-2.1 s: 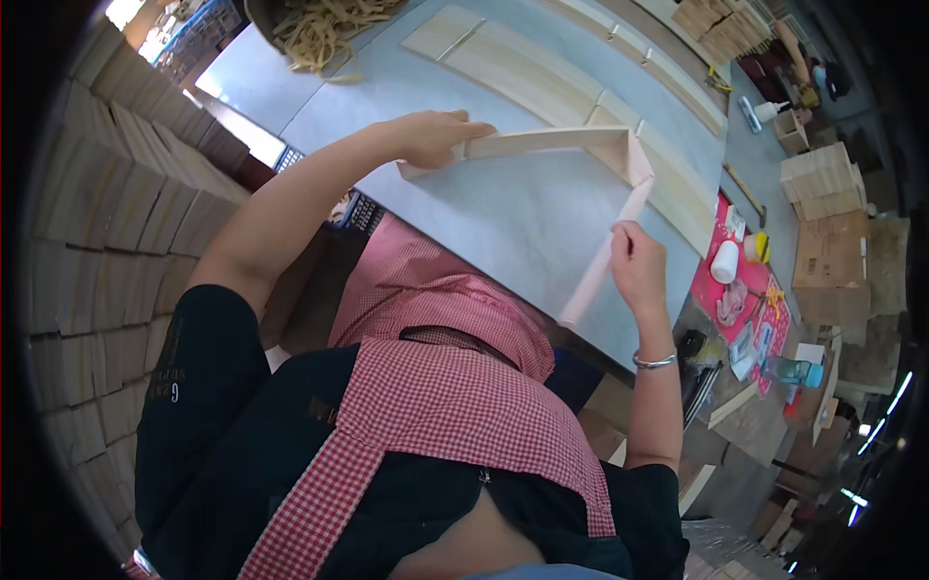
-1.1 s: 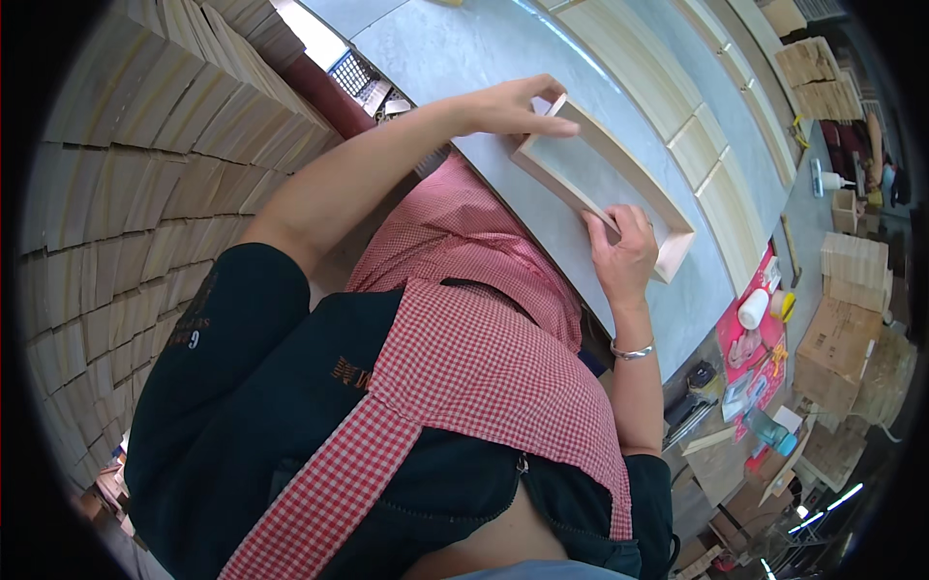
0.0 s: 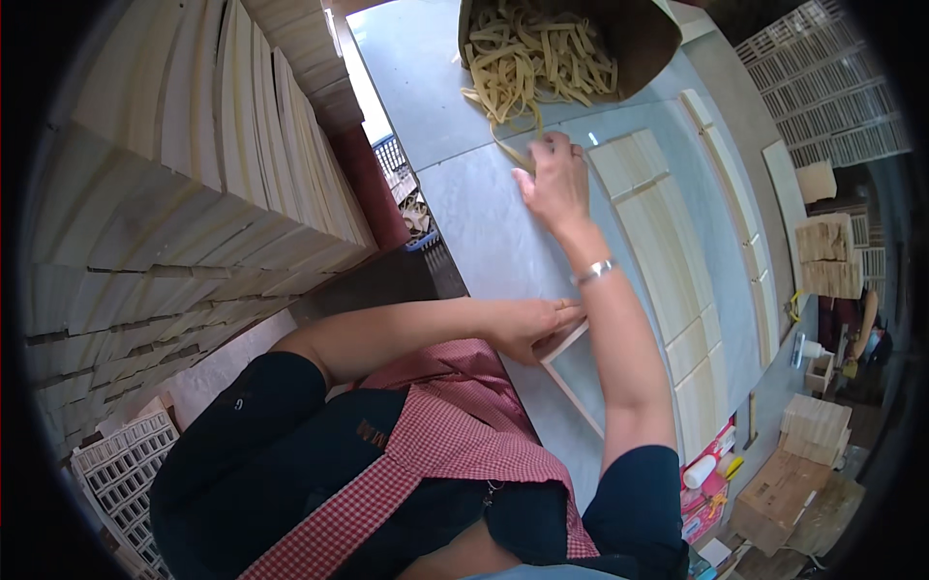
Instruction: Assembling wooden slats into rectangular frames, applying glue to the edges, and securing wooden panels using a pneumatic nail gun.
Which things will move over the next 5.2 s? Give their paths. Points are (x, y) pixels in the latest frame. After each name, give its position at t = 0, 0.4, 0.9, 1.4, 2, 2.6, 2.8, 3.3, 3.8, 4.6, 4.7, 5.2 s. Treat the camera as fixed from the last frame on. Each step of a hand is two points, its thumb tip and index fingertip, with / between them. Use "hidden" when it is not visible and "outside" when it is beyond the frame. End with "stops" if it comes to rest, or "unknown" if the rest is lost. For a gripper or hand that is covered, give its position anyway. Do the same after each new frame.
wooden slat frame: (584, 370) (598, 385) (596, 379) (613, 395) (593, 370) (592, 365) (595, 375) (592, 371) (616, 394) (618, 381) stops
tan rubber band: (518, 149) (635, 135) (596, 301) (593, 333) (623, 398) (569, 386) (574, 396) (575, 400) (602, 423) (606, 430) stops
white glue bottle with red nozzle: (700, 471) (700, 471) (700, 471) (700, 471) (700, 471) (700, 471) (700, 471) (700, 471) (700, 471) (705, 463) (713, 472) (626, 422)
left hand: (531, 360)/(586, 320) (535, 357)/(588, 311) (528, 348)/(590, 282) (523, 345)/(577, 297) (515, 333)/(573, 283) (535, 326)/(559, 292) (535, 324)/(540, 317) (525, 313)/(531, 308) (553, 320)/(568, 305) (541, 337)/(568, 319) (548, 378)/(583, 368) (559, 417)/(584, 408)
right hand: (525, 169)/(537, 157) (669, 118)/(668, 128) (599, 307)/(598, 307) (560, 358)/(573, 354) (619, 475)/(634, 462) (624, 444)/(646, 420) (624, 445)/(645, 419) (628, 438)/(653, 424) (648, 460)/(648, 451) (703, 460)/(699, 474) (710, 471)/(707, 482) (623, 433)/(653, 422)

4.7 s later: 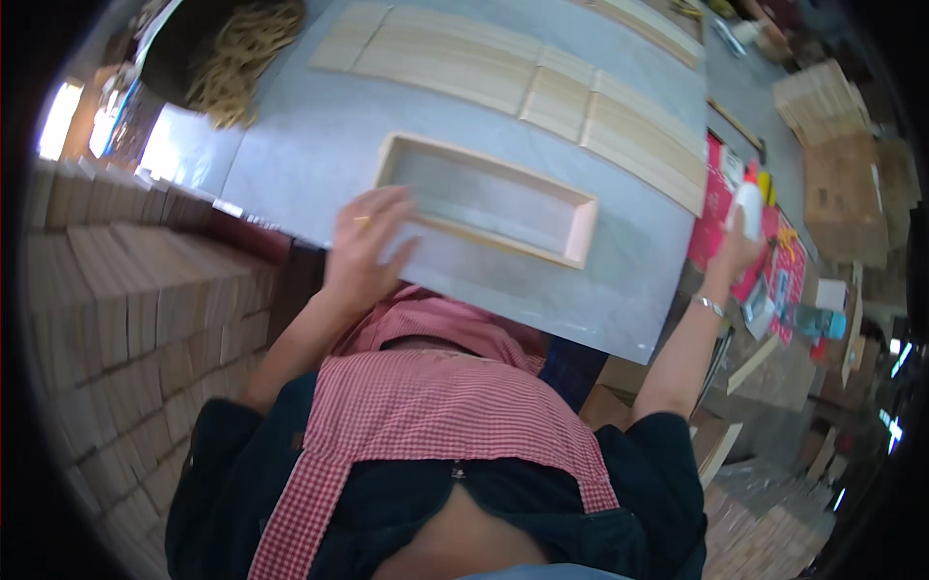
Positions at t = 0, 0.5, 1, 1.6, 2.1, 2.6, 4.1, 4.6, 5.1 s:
white glue bottle with red nozzle: (748, 209) (505, 222) (445, 206) (461, 149) (558, 191) (643, 240) (468, 239) (596, 300) (654, 317)
left hand: (411, 240)/(416, 204) (477, 268)/(486, 239) (482, 280)/(486, 244) stops
right hand: (740, 209)/(751, 225) (519, 228)/(555, 192) (455, 219)/(495, 169) (468, 159)/(512, 123) (561, 193)/(608, 173) (642, 236)/(680, 229) (479, 236)/(524, 204) (603, 296)/(642, 281) (656, 314)/(688, 308)

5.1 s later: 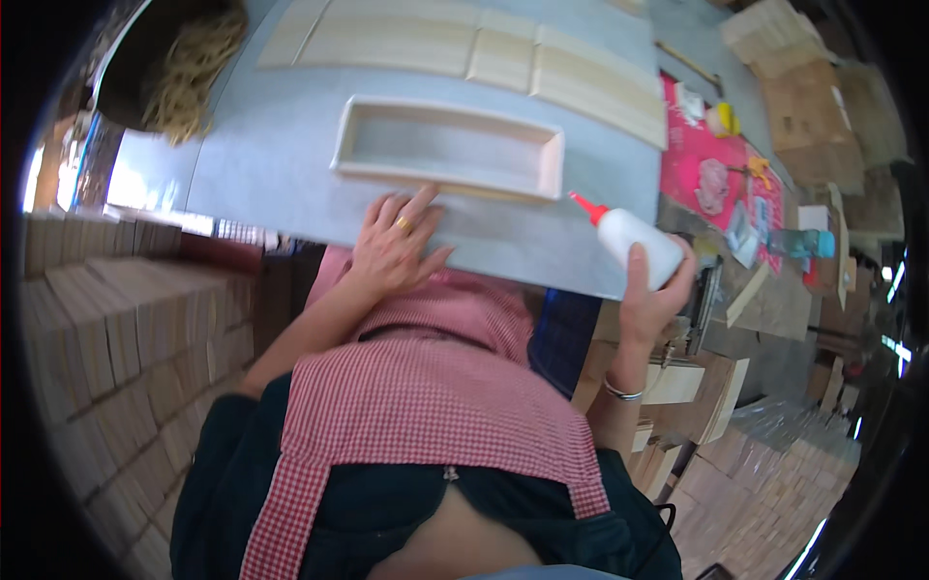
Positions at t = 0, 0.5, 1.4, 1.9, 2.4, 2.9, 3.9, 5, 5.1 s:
white glue bottle with red nozzle: (636, 245) (699, 146) (691, 153) stops
rectangular wooden panel: hidden hidden (700, 398) (438, 144) (412, 142) (417, 143) (449, 148) (466, 146) (472, 148)
left hand: (447, 248)/(440, 212) (428, 254)/(428, 218) (430, 247)/(432, 213) (353, 192)/(338, 173) (348, 176)/(340, 166) (341, 176)/(335, 166) (324, 179)/(318, 173) (390, 189)/(375, 164) (433, 193)/(419, 160)
right hand: (637, 247)/(670, 237) (681, 140)/(695, 156) (698, 387)/(680, 400) (532, 214)/(525, 129) (498, 181)/(474, 113) (493, 167)/(480, 115) (550, 199)/(547, 205) (554, 157)/(557, 157) (553, 156)/(556, 156)

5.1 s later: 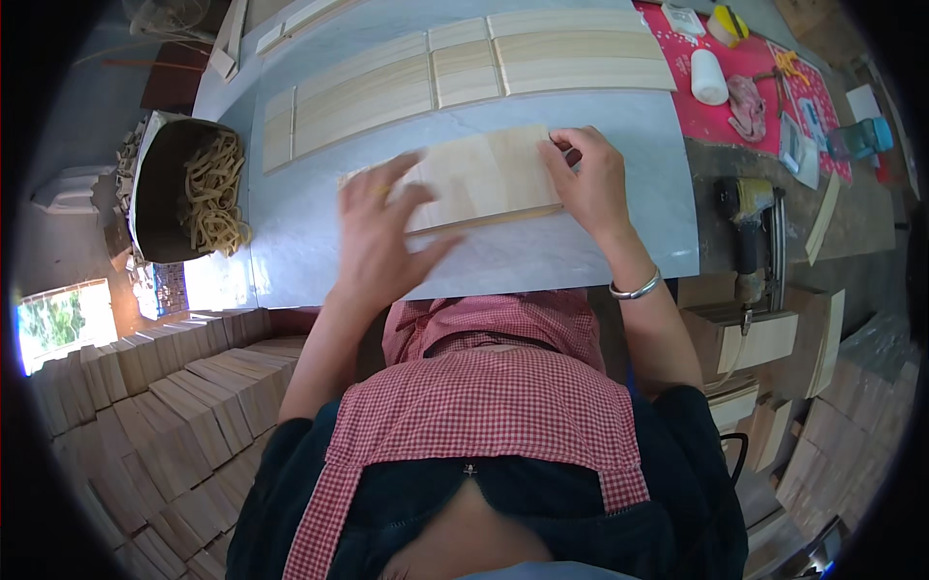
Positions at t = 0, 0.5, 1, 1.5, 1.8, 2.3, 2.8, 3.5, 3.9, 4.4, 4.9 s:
rectangular wooden panel: (462, 178) (433, 188) (428, 194) (431, 196) stops
yellow pneumatic nail gun: (750, 228) (750, 228) (750, 228) (750, 228) (750, 228) (760, 206) (677, 210) (651, 212) (632, 170) (623, 151) (594, 108)
left hand: (442, 234)/(417, 211) (530, 207)/(505, 176) (526, 200)/(498, 175) (531, 201)/(502, 177) (539, 200)/(511, 173) (548, 196)/(528, 157) (548, 192)/(531, 153) (551, 194)/(533, 156) stops
right hand: (549, 149)/(553, 147) (547, 150)/(551, 149) (583, 182)/(580, 170) (581, 204)/(580, 204) (604, 203)/(604, 190) (753, 231)/(775, 217) (670, 242)/(688, 243) (641, 241)/(656, 246) (630, 202)/(649, 217) (628, 183)/(649, 195) (603, 136)/(629, 145)

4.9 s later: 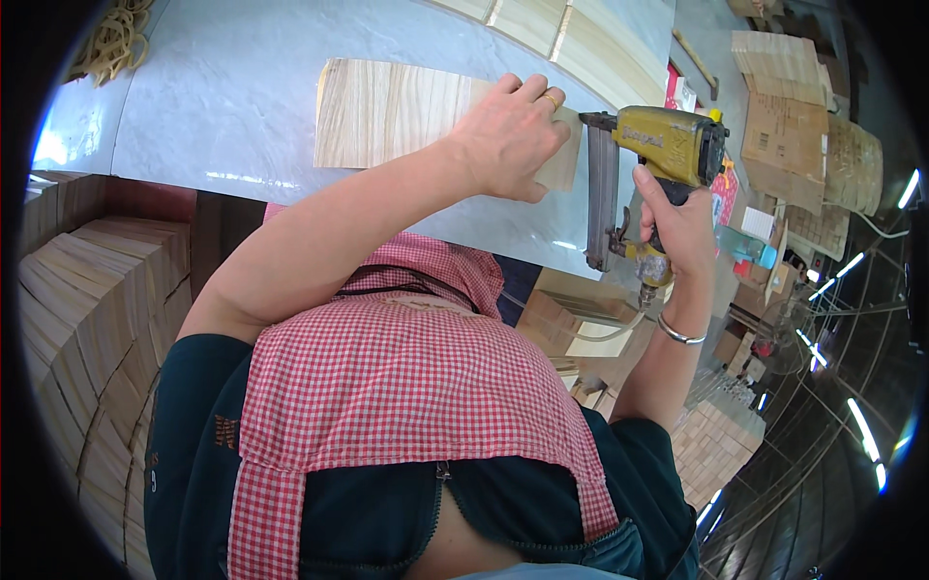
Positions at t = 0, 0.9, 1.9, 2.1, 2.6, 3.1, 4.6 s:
wooden slat frame: hidden (477, 168) hidden hidden (406, 130) (409, 127) (399, 113)
rectangular wooden panel: (443, 116) (476, 126) (476, 125) (466, 126) (474, 124) (453, 112) (457, 109)
yellow pneumatic nail gun: (658, 154) (630, 224) (623, 229) (622, 230) (546, 215) (557, 191) (598, 80)
left hand: (536, 173)/(541, 130) (417, 143)/(426, 100) (416, 135)/(425, 92) (413, 153)/(424, 99) (402, 159)/(409, 100) (407, 162)/(410, 91) (422, 152)/(383, 107)
right hand: (640, 170)/(642, 182) (607, 244)/(613, 248) (587, 249)/(597, 252) (581, 253)/(594, 251) (501, 262)/(527, 225) (508, 239)/(537, 203) (577, 126)/(596, 113)

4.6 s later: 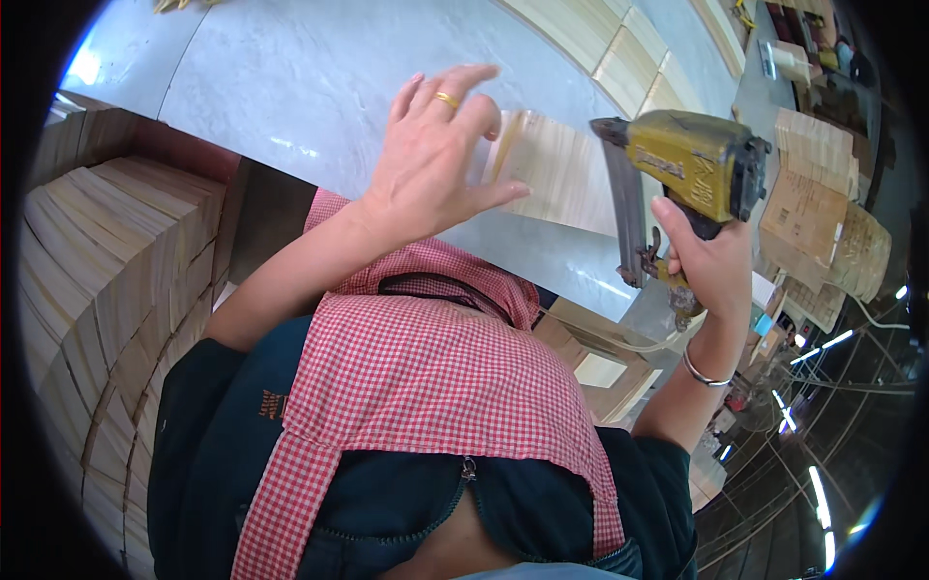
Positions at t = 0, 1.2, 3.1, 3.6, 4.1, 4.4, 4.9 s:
rectangular wooden panel: (578, 174) (599, 194) hidden hidden hidden hidden hidden
yellow pneumatic nail gun: (682, 168) (691, 207) hidden (673, 323) hidden hidden hidden
long grooved wooden slat: (573, 46) (573, 46) (573, 46) (573, 46) (553, 42) (610, 198) outside
left hand: (512, 187)/(491, 137) (565, 206)/(588, 166) unknown
right hand: (658, 208)/(671, 194) (678, 236)/(680, 237) (536, 63)/(565, 38) (560, 133)/(588, 105) (631, 6)/outside unknown

